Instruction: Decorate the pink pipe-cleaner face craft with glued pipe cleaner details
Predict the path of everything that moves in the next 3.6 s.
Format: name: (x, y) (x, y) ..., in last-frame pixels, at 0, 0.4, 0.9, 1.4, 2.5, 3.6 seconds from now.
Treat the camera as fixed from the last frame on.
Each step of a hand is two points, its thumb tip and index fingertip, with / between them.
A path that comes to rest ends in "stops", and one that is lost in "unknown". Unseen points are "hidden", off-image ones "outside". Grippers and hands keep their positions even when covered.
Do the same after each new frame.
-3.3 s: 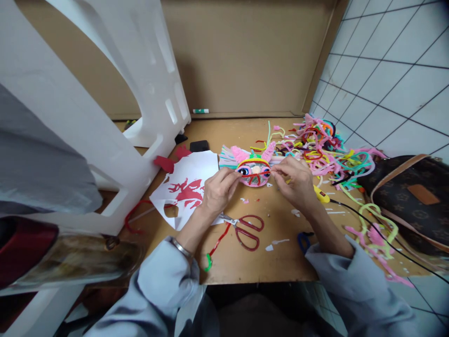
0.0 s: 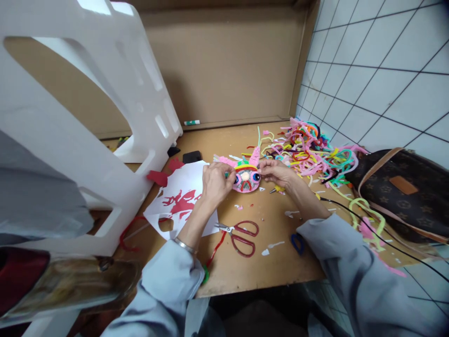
left hand: (231, 173)/(234, 175) (232, 172)/(234, 175) (232, 173)/(234, 175) (231, 173)/(234, 175) (231, 173)/(235, 174) (212, 173)/(216, 173)
right hand: (256, 174)/(261, 170) (256, 173)/(254, 165) (256, 171)/(249, 170) (256, 170)/(247, 171) (253, 169)/(249, 164) (256, 165)/(242, 169)

